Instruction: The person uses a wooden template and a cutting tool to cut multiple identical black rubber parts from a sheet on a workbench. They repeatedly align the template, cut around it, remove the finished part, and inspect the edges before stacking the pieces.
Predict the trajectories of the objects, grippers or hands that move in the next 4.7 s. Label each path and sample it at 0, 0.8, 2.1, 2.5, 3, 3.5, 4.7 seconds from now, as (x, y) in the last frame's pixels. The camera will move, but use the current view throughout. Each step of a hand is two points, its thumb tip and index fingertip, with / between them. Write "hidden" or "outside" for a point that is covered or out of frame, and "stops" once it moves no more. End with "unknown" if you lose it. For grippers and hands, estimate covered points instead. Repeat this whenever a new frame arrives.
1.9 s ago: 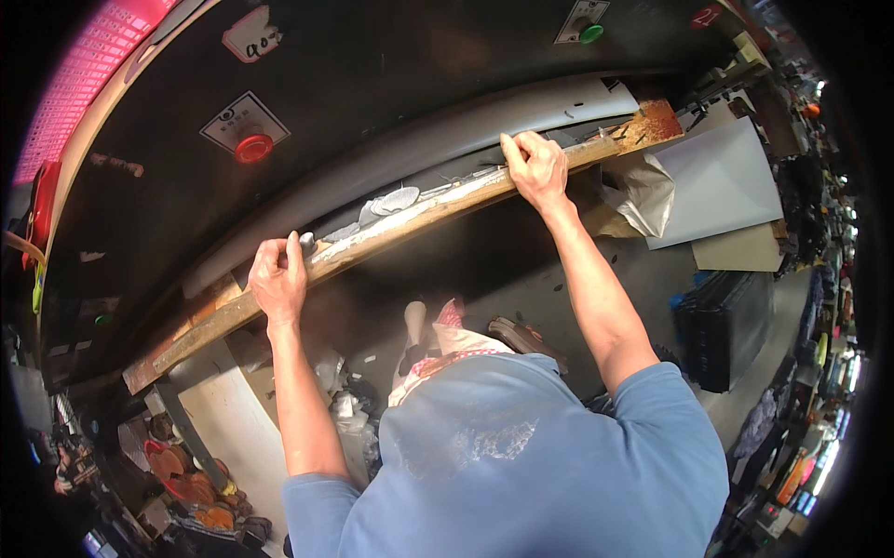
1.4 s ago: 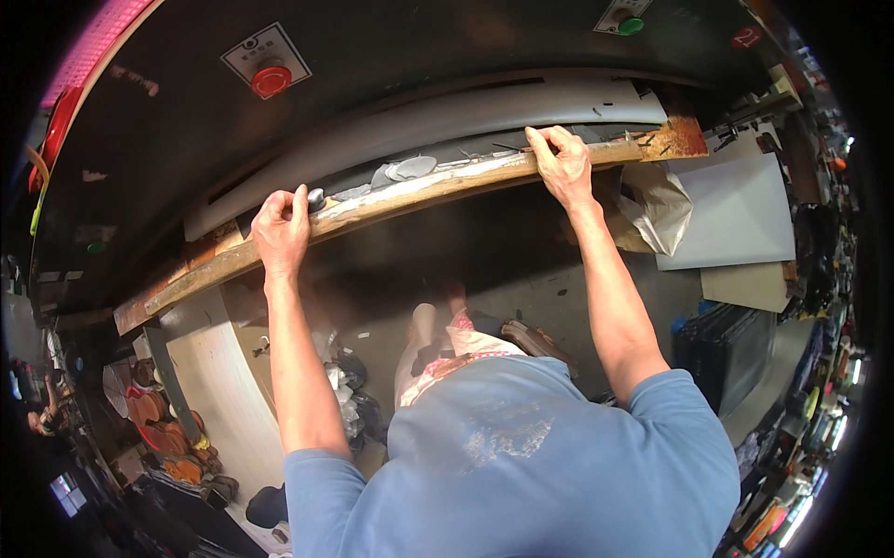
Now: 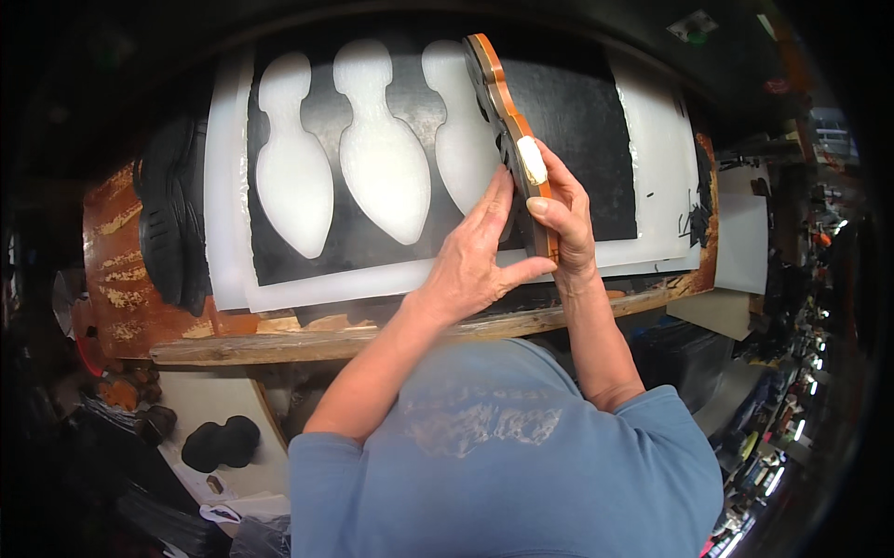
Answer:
orange sole-shaped cutting die: (517, 146) (503, 174) (541, 123) (543, 126) (616, 181) (727, 221) (675, 211)
black slotted rubber sole: (494, 126) (348, 168) (180, 197) stops
left hand: (542, 265)/(511, 179) (294, 228)/(297, 212) (324, 116)/(324, 108) (389, 140)/(392, 127) (506, 89)/(505, 78) (502, 81)/(496, 67) (572, 174)/(582, 138)
right hand: (537, 207)/(525, 141) (532, 228)/(511, 156) (529, 194)/(553, 135) (531, 196)/(550, 136) (654, 239)/(624, 179) (744, 297)/(727, 212) (694, 257)/(679, 209)

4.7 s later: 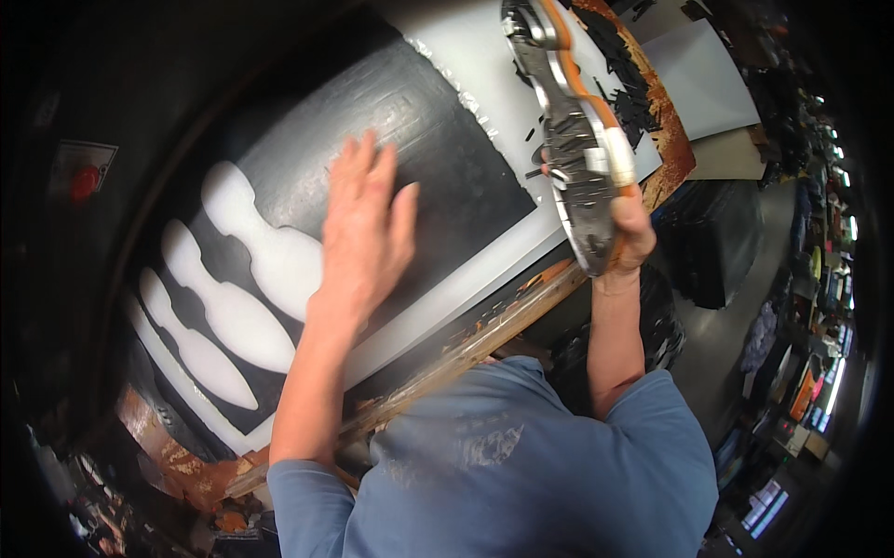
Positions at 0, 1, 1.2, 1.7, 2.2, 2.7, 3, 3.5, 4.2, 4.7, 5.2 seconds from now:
orange sole-shaped cutting die: (576, 133) (353, 153) (345, 151) (355, 176) (355, 176) hidden hidden hidden (342, 167) (370, 133) (388, 130)
sliding wooden press table: (454, 356) (454, 356) (454, 356) (454, 356) (432, 315) (435, 285) (437, 294) (441, 310) (432, 368) stops
black slotted rubber sole: hidden hidden hidden hidden hidden hidden hidden hidden hidden (356, 152) (384, 143)
left hand: (405, 195)/(387, 148) (306, 271)/(283, 239) (308, 268)/(285, 236) (329, 332)/(315, 315) (389, 368)/(389, 375) (370, 360)/(368, 370) (367, 358)/(364, 370) (369, 359)/(365, 369) (331, 268)/(321, 250) (330, 214)/(303, 192) (443, 224)/(410, 185)
right hand: (616, 201)/(577, 130) (385, 251)/(362, 176) (369, 238)/(342, 173) (453, 175)/(449, 137) (580, 134)/(577, 121) (591, 173)/(584, 167) (538, 227)/(540, 226) (545, 230)/(544, 226) (374, 236)/(347, 153) (415, 186)/(380, 113) (425, 162)/(386, 112)

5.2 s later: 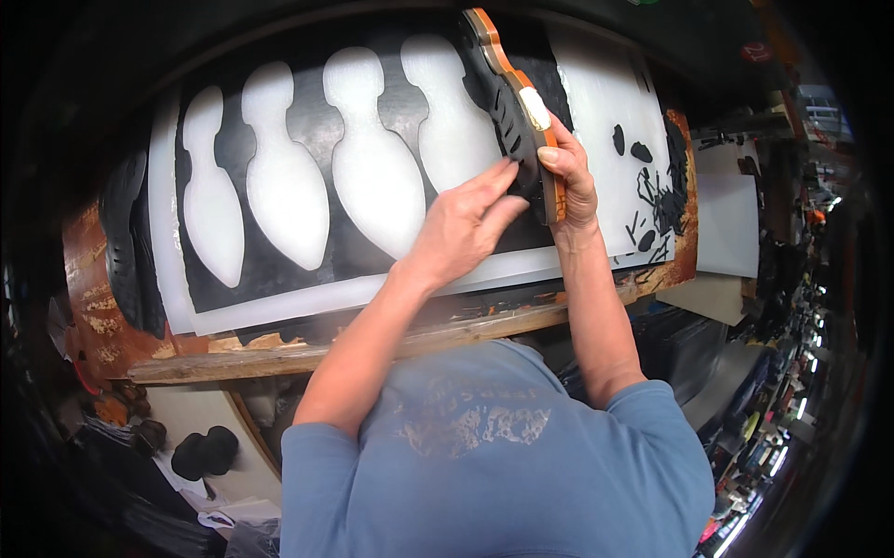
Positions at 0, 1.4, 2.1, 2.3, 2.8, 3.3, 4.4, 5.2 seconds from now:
orange sole-shaped cutting die: (520, 114) (520, 112) (526, 112) (525, 110) (503, 118) (510, 132) stops
sliding wooden press table: (426, 332) (426, 332) (426, 332) (426, 332) (440, 328) (446, 315) (465, 311) (429, 331)
black slotted rubber sole: (503, 123) (129, 254) stops
left hand: (521, 206)/(511, 163) (275, 193)/(246, 161) (328, 192)/(308, 154) (323, 189)/(310, 154) (407, 317)/(411, 317) (387, 303)/(385, 304) (394, 300)/(376, 318) (417, 328)/(407, 337)
right hand: (543, 152)/(522, 102) (561, 159)/(529, 109) (516, 183)/(534, 125) (513, 179)/(536, 121) (529, 177)/(553, 148) (681, 186)/(674, 179) (576, 255)/(574, 246) (626, 155)/(641, 143)

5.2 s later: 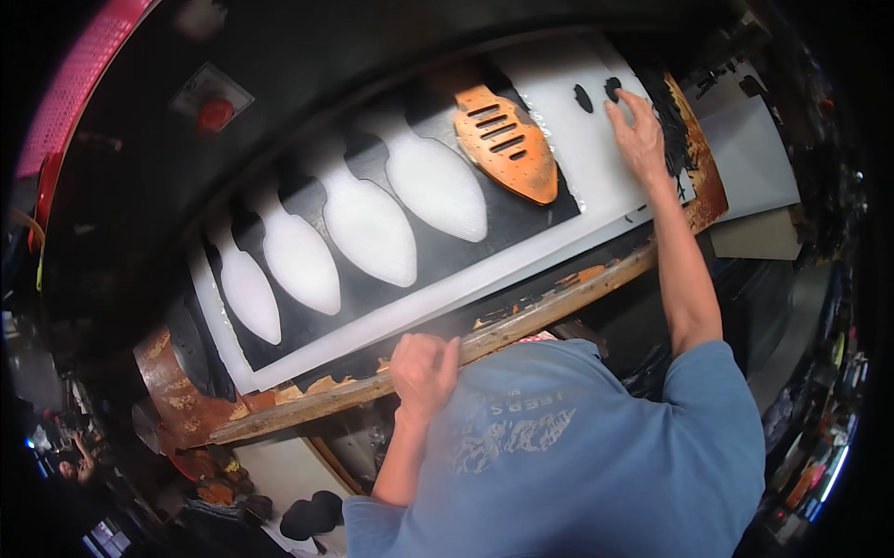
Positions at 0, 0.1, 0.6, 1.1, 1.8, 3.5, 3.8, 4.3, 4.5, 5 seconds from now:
orange sole-shaped cutting die: (496, 133) (496, 133) (488, 110) (538, 85) (584, 157) (551, 146) (555, 144) (544, 115) (547, 113) (556, 107)
sliding wooden press table: (468, 342) (472, 348) (466, 361) stops
black slotted rubber sole: hidden hidden hidden (542, 100) (566, 135) (442, 138) (441, 137) (399, 150) (384, 173) (180, 314)
left hand: (454, 341)/(446, 351) (458, 344)/(450, 351) (451, 155)/(438, 125) (449, 156)/(431, 131) (524, 184)/(526, 173) (369, 195)/(388, 191) (373, 195)/(387, 186) (353, 224)/(340, 206) (340, 247)/(328, 231) (194, 346)/(182, 352)
right hand: (602, 112)/(615, 93) (546, 151)/(559, 108) (495, 177)/(488, 110) (584, 107)/(537, 76) (623, 153)/(585, 132) (581, 149)/(579, 136) (619, 114)/(631, 90) (535, 183)/(559, 122) (541, 181)/(561, 122) (551, 172)/(564, 115)

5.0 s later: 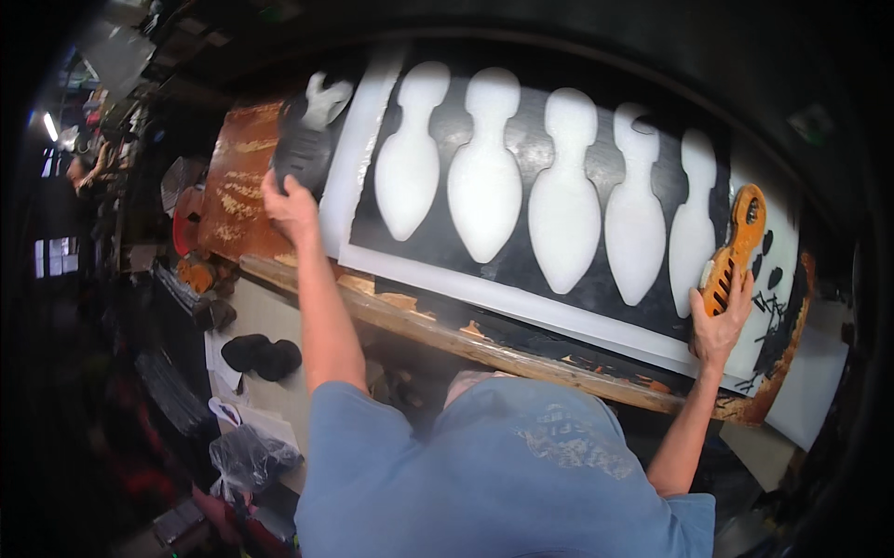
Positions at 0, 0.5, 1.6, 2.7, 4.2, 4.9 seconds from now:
orange sole-shaped cutting die: (735, 251) (730, 249) (731, 259) (678, 231) (676, 255) (676, 255)
black rubber sheet: (525, 188) (525, 188) (611, 223) (555, 211) (701, 238) (701, 238)
black slotted rubber sole: (307, 137) (308, 158) (308, 158) (308, 158) hidden hidden
pile of black rubber scraps: (777, 321) (777, 321) (777, 321) (777, 321) (777, 321) (777, 349)
left hand: (295, 173)/(277, 170) (636, 141)/(628, 109) (609, 315)/(635, 284) (621, 438)/(613, 429) (715, 356)/(743, 321) (750, 364)/(769, 304)
right hand: (695, 293)/(736, 263) (687, 292)/(731, 265) (697, 311)/(729, 272) (649, 299)/(681, 243) (791, 241)/(795, 232) (780, 279)/(783, 261)

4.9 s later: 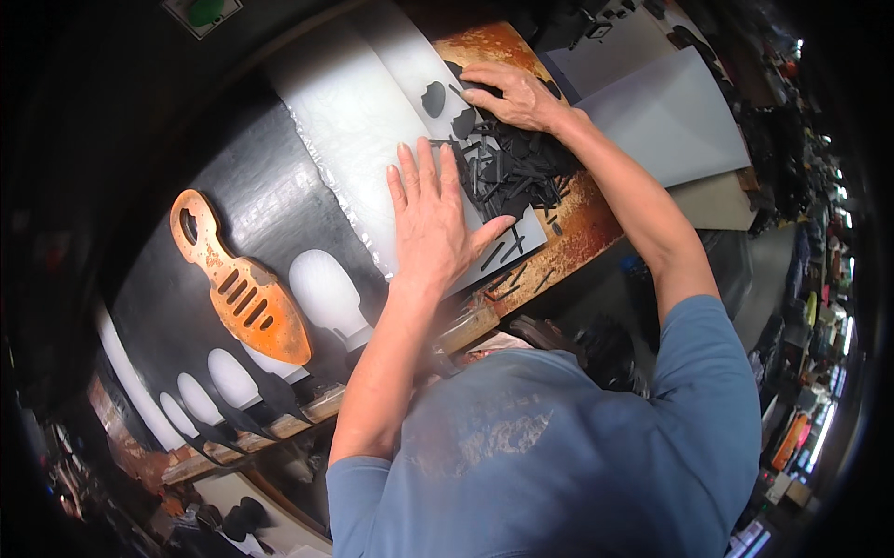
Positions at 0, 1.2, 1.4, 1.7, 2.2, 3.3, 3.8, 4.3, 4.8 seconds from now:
pile of black rubber scraps: (514, 165) (570, 148) (579, 141) (624, 102) hidden hidden hidden hidden hidden
handful of thin black rubber strips: hidden hidden hidden (528, 173) (532, 168) (543, 206) (548, 171) (565, 147) hidden
left hand: (504, 213)/(440, 143) (565, 187)/(515, 140) (563, 168)/(528, 121) (599, 122)/(574, 75) (556, 172)/(521, 123) (566, 229)/(536, 194) (573, 196)/(527, 161) (575, 147)/(530, 102) (605, 81)/(583, 63)
right hand: (464, 93)/(460, 72) (482, 134)/(462, 122) (503, 120)/(484, 116) (548, 70)/(535, 68) (594, 102)/(582, 101) (511, 185)/(493, 168) (552, 115)/(544, 95) (597, 127)/(569, 125) (640, 172)/(621, 169)

